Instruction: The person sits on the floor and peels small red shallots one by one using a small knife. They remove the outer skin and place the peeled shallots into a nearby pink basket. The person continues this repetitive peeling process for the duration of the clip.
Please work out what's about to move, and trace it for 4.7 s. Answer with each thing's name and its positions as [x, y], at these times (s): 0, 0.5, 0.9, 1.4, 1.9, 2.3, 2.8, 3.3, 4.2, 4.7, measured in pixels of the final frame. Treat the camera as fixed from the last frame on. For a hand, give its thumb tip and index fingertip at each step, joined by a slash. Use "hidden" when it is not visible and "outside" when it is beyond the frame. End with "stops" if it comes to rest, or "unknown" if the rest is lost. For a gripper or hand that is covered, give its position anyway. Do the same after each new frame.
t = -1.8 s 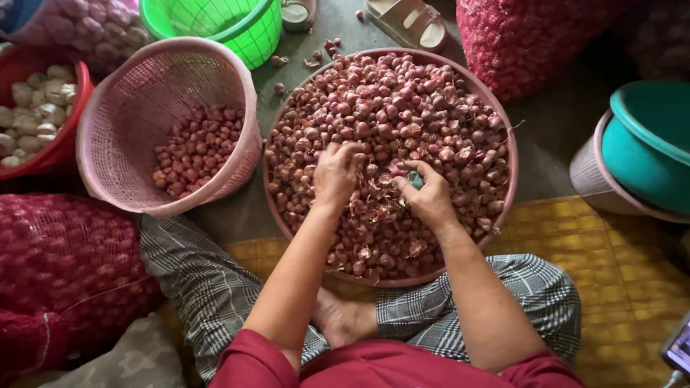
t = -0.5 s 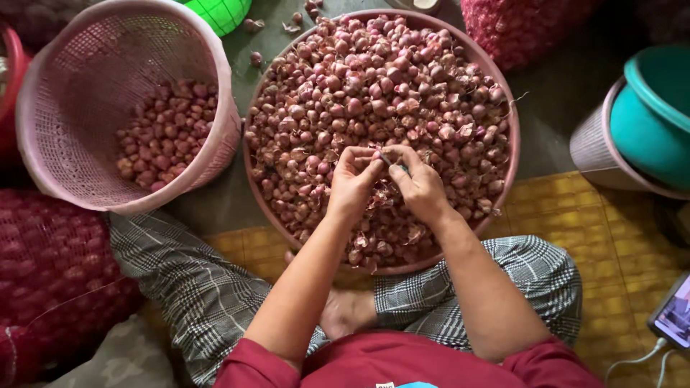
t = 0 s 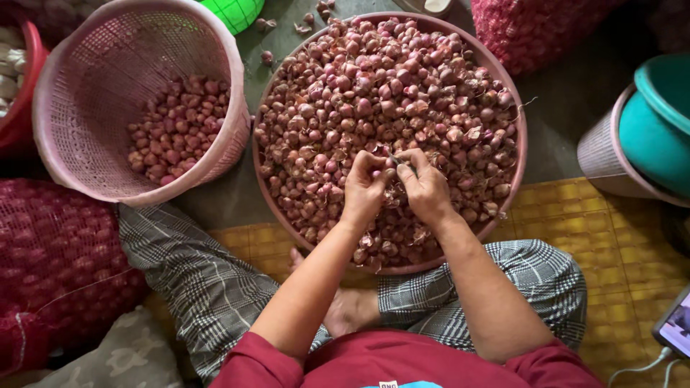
small knife with teal handle: [401, 164] [398, 166] [397, 180] [418, 168] [416, 157] [399, 163] [392, 170] [394, 171] [405, 176] [412, 170]
small red shallot: hidden hidden hidden [359, 106] [388, 153] [381, 158] [378, 165] [372, 171] [380, 176] [379, 176]
left hand: [393, 171]/[385, 165] [379, 164]/[379, 153] [371, 165]/[374, 155] [368, 118]/[360, 109] [383, 155]/[388, 152] [375, 164]/[376, 157] [375, 166]/[375, 163] [382, 168]/[381, 166] [368, 167]/[374, 170] [375, 174]/[386, 179]
right hand: [403, 165]/[399, 158] [401, 167]/[393, 156] [386, 184]/[387, 169] [400, 168]/[402, 154] [400, 161]/[400, 153] [396, 167]/[391, 149] [389, 173]/[389, 162] [390, 170]/[393, 167] [387, 181]/[389, 161] [397, 171]/[396, 163]

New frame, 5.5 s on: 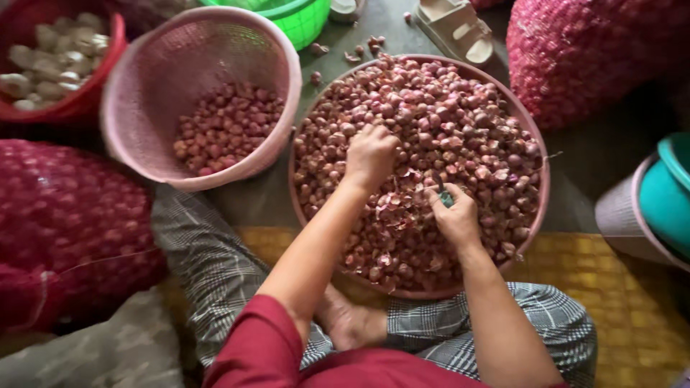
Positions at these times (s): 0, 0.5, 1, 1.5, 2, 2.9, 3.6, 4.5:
small knife with teal handle: [443, 192] [430, 200] [424, 210] [414, 199] [427, 202] [439, 201] [436, 202] [433, 207]
small red shallot: [390, 140] [410, 187] [402, 184] [399, 193] [407, 200] [415, 208] stops
left hand: [391, 148]/[392, 142] [403, 180]/[402, 178] [392, 186]/[389, 184] [398, 196]/[392, 192] [407, 209]/[401, 198] [417, 215]/[413, 195] [411, 206]/[415, 198] [408, 209]/[408, 204]
right hand: [429, 190]/[428, 189] [412, 199]/[421, 187] [423, 195]/[417, 176] [410, 201]/[407, 190] [421, 199]/[420, 188] [425, 205]/[423, 195] [423, 203]/[421, 203] [419, 209]/[419, 207]

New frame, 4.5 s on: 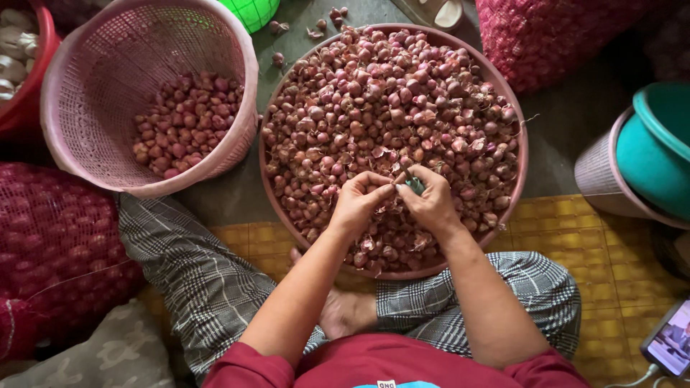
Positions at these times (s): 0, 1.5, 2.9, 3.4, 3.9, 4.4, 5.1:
small knife with teal handle: [413, 182] [605, 154] [423, 161] [397, 163] [398, 167] [416, 183] [386, 164]
small red shallot: [395, 182] [406, 182] [397, 155] [382, 158] [384, 167] [368, 165] hidden
left hand: [388, 187]/[388, 182] [392, 185]/[402, 177] [387, 152]/[391, 147] [381, 161]/[376, 157] [386, 168]/[381, 164] [362, 165]/[361, 160] [390, 184]/[390, 166]
right hand: [398, 186]/[399, 184] [558, 140]/[592, 130] [405, 165]/[407, 152] [398, 169]/[389, 152] [396, 170]/[393, 165] [414, 161]/[411, 148] [397, 144]/[400, 107]

